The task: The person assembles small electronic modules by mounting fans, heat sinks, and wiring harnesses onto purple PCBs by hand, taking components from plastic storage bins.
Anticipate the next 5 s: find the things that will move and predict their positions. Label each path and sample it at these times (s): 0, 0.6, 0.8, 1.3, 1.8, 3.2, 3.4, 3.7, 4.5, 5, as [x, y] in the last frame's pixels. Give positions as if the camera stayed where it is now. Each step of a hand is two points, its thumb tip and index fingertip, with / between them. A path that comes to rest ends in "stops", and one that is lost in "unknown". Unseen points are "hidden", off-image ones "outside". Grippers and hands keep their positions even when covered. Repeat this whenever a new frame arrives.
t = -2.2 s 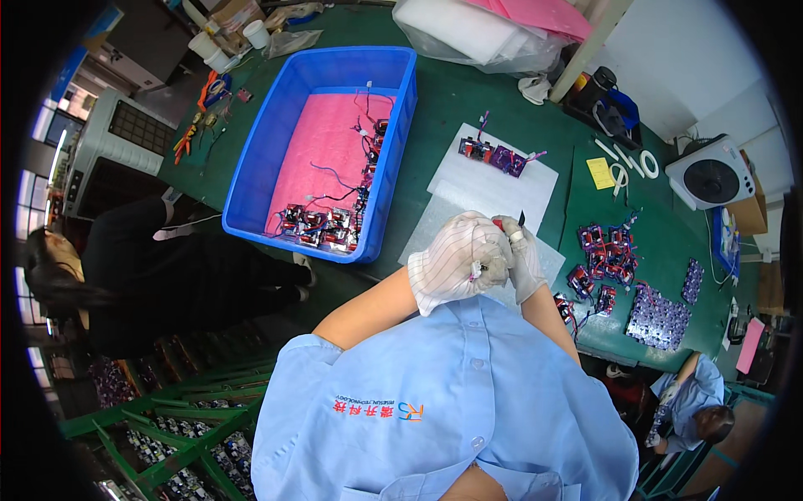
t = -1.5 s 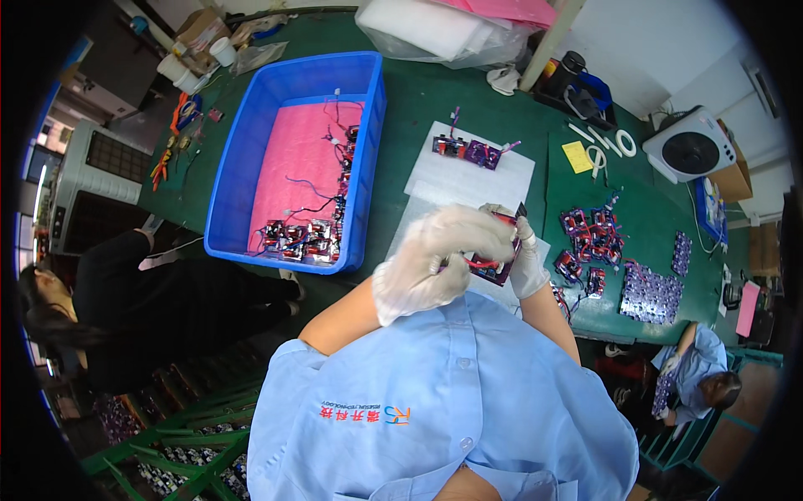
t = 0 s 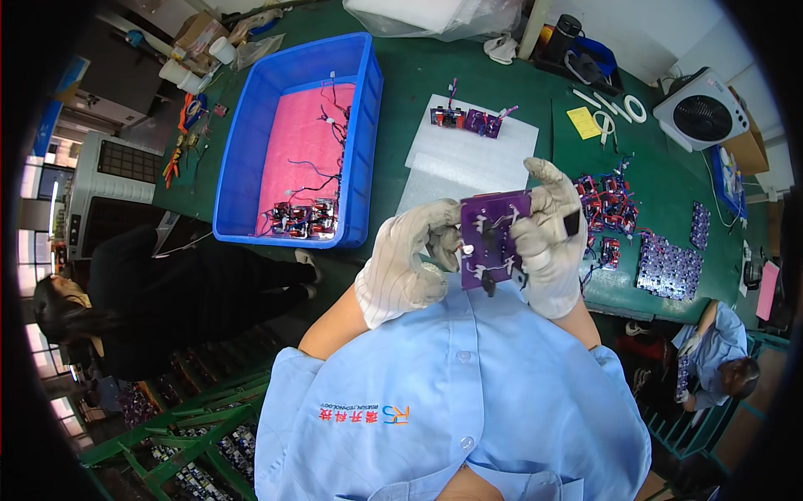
purple circuit board with wires: [494, 238] [478, 230] [470, 225] [474, 220] [485, 186] [476, 196] [476, 199] [483, 205] [491, 207] [271, 40]
small brush with black bristles: [571, 224] [544, 203] [543, 190] [560, 176] [540, 222] [551, 198] [554, 200] [560, 213] [511, 205] [457, 180]
left hand: [463, 260]/[460, 206] [462, 214]/[457, 201] [431, 216]/[437, 198] [423, 210]/[428, 192] [463, 213]/[446, 171] [371, 177]/[455, 179] [375, 174]/[460, 180] [386, 199]/[468, 193] [452, 198]/[460, 192] [261, 37]/[261, 50]
right hand: [510, 224]/[525, 167] [496, 203]/[506, 162] [500, 193]/[498, 169] [534, 171]/[509, 156] [494, 226]/[501, 180] [567, 187]/[497, 178] [563, 193]/[500, 185] [557, 213]/[506, 192] [499, 206]/[475, 184] [455, 144]/[445, 157]

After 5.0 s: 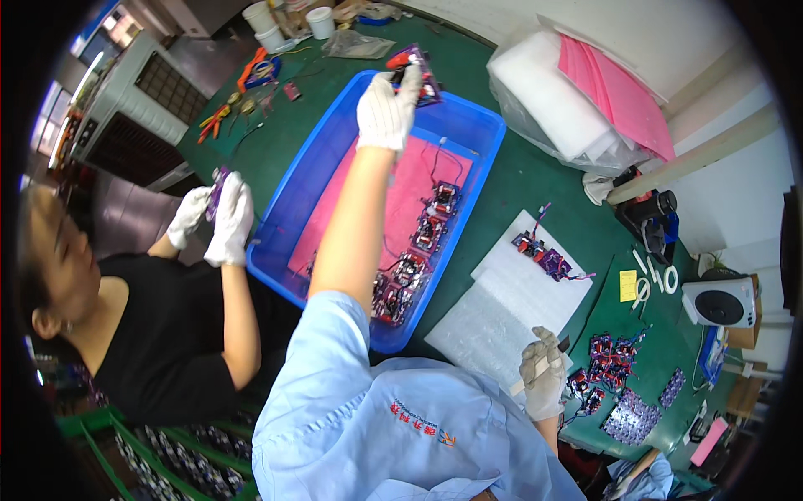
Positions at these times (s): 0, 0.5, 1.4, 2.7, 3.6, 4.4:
purple circuit board with wires: [415, 75] [417, 129] [458, 176] [464, 173] stops
purple circuit board with wires: [555, 263] [555, 263] [555, 263] [560, 320] [542, 423] [530, 409]
small brush with black bristles: [541, 367] [538, 358] [527, 340] [579, 311] hidden hidden
left hand: [421, 80]/[404, 86] [429, 126]/[419, 129] [470, 149]/[456, 160] [513, 362]/[522, 339] [561, 396]/[562, 404] [550, 392]/[540, 389]
right hand: [558, 342]/[537, 332] [542, 346]/[524, 343] [538, 318]/[519, 320] [570, 315]/[575, 327] [561, 438]/[565, 433] [557, 424]/[563, 420]

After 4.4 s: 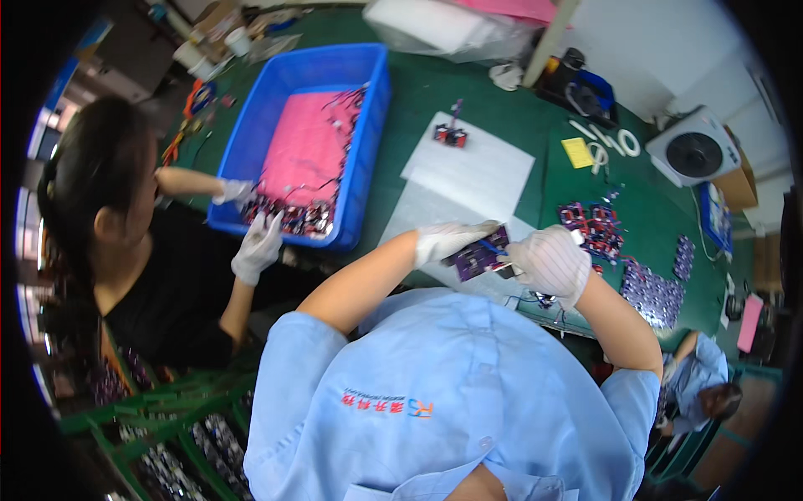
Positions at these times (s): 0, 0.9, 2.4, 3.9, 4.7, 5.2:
purple circuit board with wires: [481, 254] [467, 188] [539, 211] [477, 194] [479, 232] [501, 235]
left hand: [494, 227]/[494, 241] [450, 155]/[469, 173] [487, 189]/[511, 196] [460, 165]/[475, 158] [460, 213]/[458, 208] [473, 260]/[504, 181]
right hand: [520, 261]/[526, 257] [481, 202]/[491, 190] [575, 203]/[560, 211] [456, 211]/[498, 168] [503, 214]/[485, 209] [538, 222]/[506, 202]

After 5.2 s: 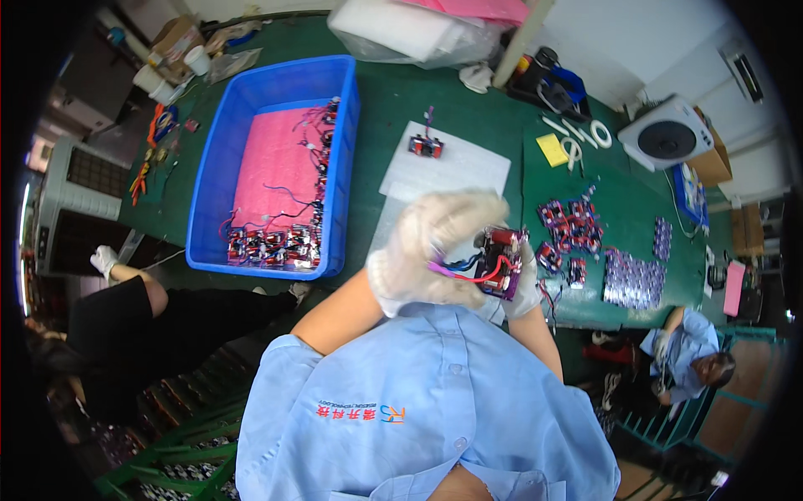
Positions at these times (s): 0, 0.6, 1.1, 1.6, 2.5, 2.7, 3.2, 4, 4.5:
purple circuit board with wires: [498, 262] [510, 256] [527, 264] [476, 234] [488, 254] [486, 250] [490, 219] stops
small brush with black bristles: hidden hidden hidden [523, 227] [551, 236] [553, 237] [540, 249] [555, 247] [555, 237]
left hand: [478, 296]/[504, 217] [496, 319]/[512, 216] [507, 316]/[522, 222] [453, 207]/[487, 216] [446, 240]/[462, 214] [442, 235]/[460, 210] [492, 242]/[473, 195] [466, 226]/[469, 204] [456, 212]/[477, 204]
right hand: [530, 238]/[492, 218] [557, 239]/[506, 212] [587, 276]/[537, 213] [499, 240]/[519, 197] [523, 233]/[517, 214] [526, 231]/[525, 207] [507, 247]/[511, 217] [531, 235]/[520, 215] [537, 224]/[515, 209]

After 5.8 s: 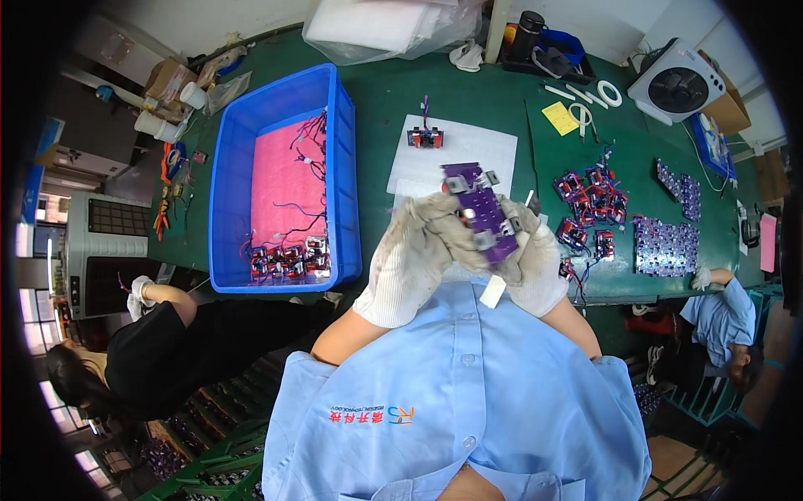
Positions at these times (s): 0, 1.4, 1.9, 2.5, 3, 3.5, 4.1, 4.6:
purple circuit board with wires: [479, 213] [457, 225] [390, 243] [236, 272] [263, 185] [278, 169] [301, 211] [311, 217]
small brush with black bristles: [527, 215] hidden hidden [458, 237] [461, 228] [431, 225] [406, 219] [412, 222]
left hand: [393, 199]/[460, 200] [426, 248]/[417, 225] [411, 258]/[421, 247] [263, 265]/[262, 265] [269, 186]/[265, 190] [285, 162]/[280, 169] [309, 209]/[300, 215] [316, 214]/[305, 221]
right hand: [524, 197]/[489, 195] [474, 195]/[466, 167] [429, 247]/[411, 200] [450, 233]/[436, 242] [449, 214]/[440, 224] [416, 213]/[418, 226] [393, 212]/[394, 224] [398, 216]/[399, 228]

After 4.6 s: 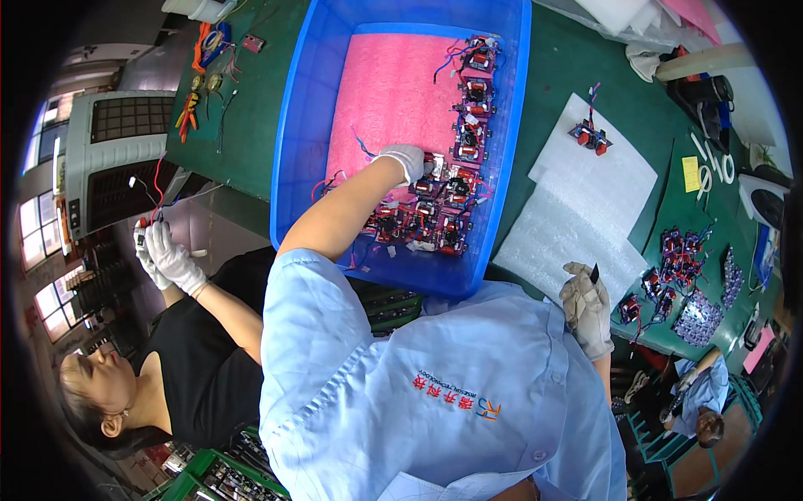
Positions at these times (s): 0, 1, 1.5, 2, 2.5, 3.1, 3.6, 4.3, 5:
purple circuit board with red capacitors and wires: [590, 138] [590, 138] [590, 138] [590, 138] [633, 189] [671, 374] [645, 372] [604, 343] [615, 390]
small brush with black bristles: [592, 281] [586, 277] [592, 301] [595, 316] [616, 340] [648, 382] [614, 386] [579, 372] hidden
left hand: [431, 167]/[409, 166] [433, 167]/[411, 167] [445, 144]/[425, 134] [604, 130]/[599, 98] [624, 191]/[614, 172] [677, 349]/[662, 332] [641, 341]/[641, 328] [585, 347]/[602, 298] [605, 390]/[600, 301]
right hand: [585, 271]/[568, 268] [580, 270]/[564, 267] [580, 284]/[570, 277] [594, 312]/[591, 310] [643, 325]/[637, 317] [689, 331]/[659, 318] [660, 319]/[638, 327] [637, 311]/[607, 313] [641, 390]/[653, 362]

